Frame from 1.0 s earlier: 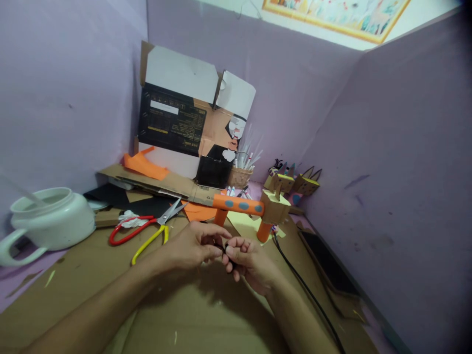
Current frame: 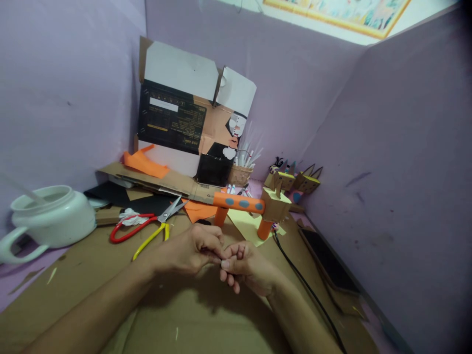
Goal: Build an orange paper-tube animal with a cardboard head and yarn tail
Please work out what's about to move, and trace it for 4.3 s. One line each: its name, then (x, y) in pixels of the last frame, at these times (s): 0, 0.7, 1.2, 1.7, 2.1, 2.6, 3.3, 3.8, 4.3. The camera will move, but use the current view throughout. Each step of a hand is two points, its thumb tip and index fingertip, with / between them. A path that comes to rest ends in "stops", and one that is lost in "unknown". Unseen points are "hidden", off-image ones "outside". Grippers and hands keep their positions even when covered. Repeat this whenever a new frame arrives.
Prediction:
red and yellow handled scissors: (155, 224) (155, 224) (155, 224) (155, 224) (149, 226) (144, 214) (191, 302) (203, 275) (204, 273)
small black yarn bundle: (224, 255) (225, 259) (227, 258) (233, 253) (233, 252) (238, 248) stops
left hand: (222, 259)/(228, 266) (217, 246)/(222, 257) (220, 243)/(224, 253) (165, 213)/(166, 214) (154, 230)/(149, 226) (150, 218)/(144, 208) (204, 308)/(215, 297) (226, 271)/(231, 292) (225, 270)/(233, 289)
right hand: (218, 266)/(221, 267) (223, 253)/(225, 259) (223, 249)/(226, 253) (226, 244)/(229, 249) (225, 242)/(229, 249) (231, 237)/(233, 244) (236, 236)/(236, 241) (234, 238)/(237, 245) (233, 240)/(236, 247)

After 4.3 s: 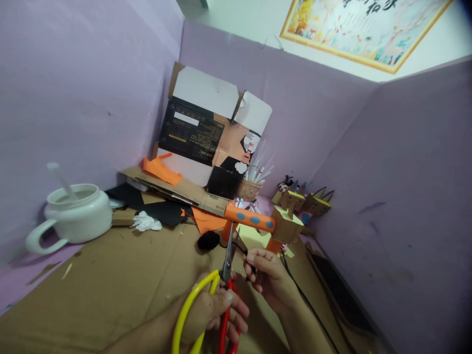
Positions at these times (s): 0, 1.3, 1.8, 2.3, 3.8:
red and yellow handled scissors: (219, 287) (192, 295) hidden hidden (153, 249)
black yarn ball: (209, 241) (209, 241) (202, 232) (197, 225) (197, 225)
left hand: (236, 286)/(241, 309) (214, 287)/(220, 295) unknown
right hand: (246, 256)/(247, 263) (247, 254)/(249, 262) (248, 255)/(249, 262) (244, 256)/(246, 263) (237, 264)/(238, 273)

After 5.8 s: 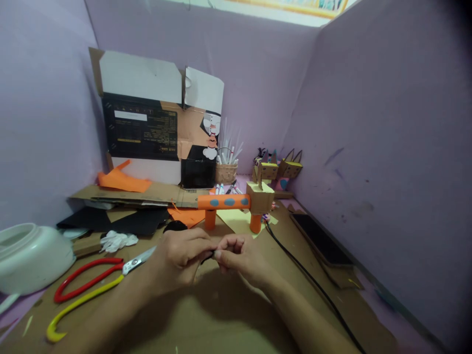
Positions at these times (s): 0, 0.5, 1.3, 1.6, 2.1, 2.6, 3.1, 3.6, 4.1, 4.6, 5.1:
small black yarn bundle: (212, 255) (211, 253) (214, 244) (213, 243) (214, 249) (209, 263) (214, 243) (216, 241) (214, 240) (215, 238) (208, 265)
left hand: (208, 251)/(223, 253) (206, 248)/(210, 257) (211, 243)/(216, 242) (216, 248)/(214, 237) (204, 244)/(206, 253) (212, 250)/(209, 258) (213, 243)/(213, 251) (214, 241)/(214, 249) (214, 238)/(209, 254) (215, 240)/(211, 235) (214, 253)/(210, 256)
right hand: (213, 256)/(218, 259) (211, 253)/(216, 261) (216, 246)/(219, 253) (215, 244)/(219, 253) (214, 249)/(218, 254) (209, 266)/(213, 273) (215, 244)/(218, 252) (217, 242)/(215, 250) (217, 242)/(214, 250) (216, 243)/(216, 250) (210, 270)/(214, 274)

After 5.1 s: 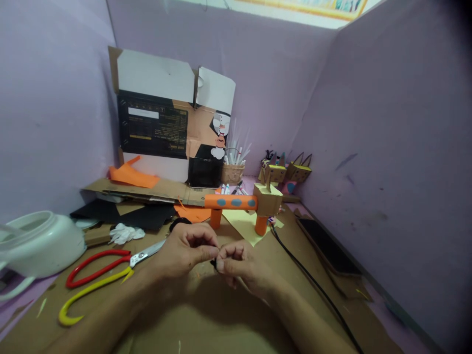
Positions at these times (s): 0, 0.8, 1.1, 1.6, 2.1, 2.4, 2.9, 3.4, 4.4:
small black yarn bundle: (215, 263) (222, 242) (223, 240) (223, 241) (225, 256) (223, 256) (219, 243) (221, 240) (218, 254)
left hand: (221, 251)/(217, 254) (224, 241)/(221, 245) (220, 243)/(222, 250) (213, 248)/(222, 252) (216, 243)/(215, 251) (220, 244)/(209, 250) (225, 242)/(216, 248) (227, 243)/(218, 252) (220, 240)/(214, 253)
right hand: (217, 267)/(220, 272) (224, 244)/(224, 252) (225, 240)/(225, 249) (224, 241)/(221, 248) (218, 254)/(211, 257) (218, 256)/(212, 259) (221, 244)/(217, 249) (222, 241)/(221, 246) (216, 251)/(217, 259)

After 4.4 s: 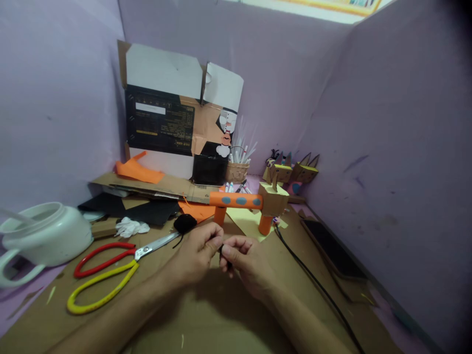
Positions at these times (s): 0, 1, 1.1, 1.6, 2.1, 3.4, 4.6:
small black yarn bundle: (223, 251) (226, 257) (227, 259) (232, 243) (230, 250) (209, 264) (225, 240)
left hand: (225, 237)/(219, 249) (224, 238)/(222, 249) (224, 238)/(223, 249) (228, 234)/(230, 230) (233, 241)/(232, 245) (222, 246)/(215, 253) (212, 249)/(231, 240)
right hand: (221, 248)/(222, 256) (225, 250)/(222, 257) (223, 251)/(223, 258) (229, 237)/(230, 245) (226, 243)/(227, 250) (224, 246)/(217, 245) (229, 240)/(226, 246)

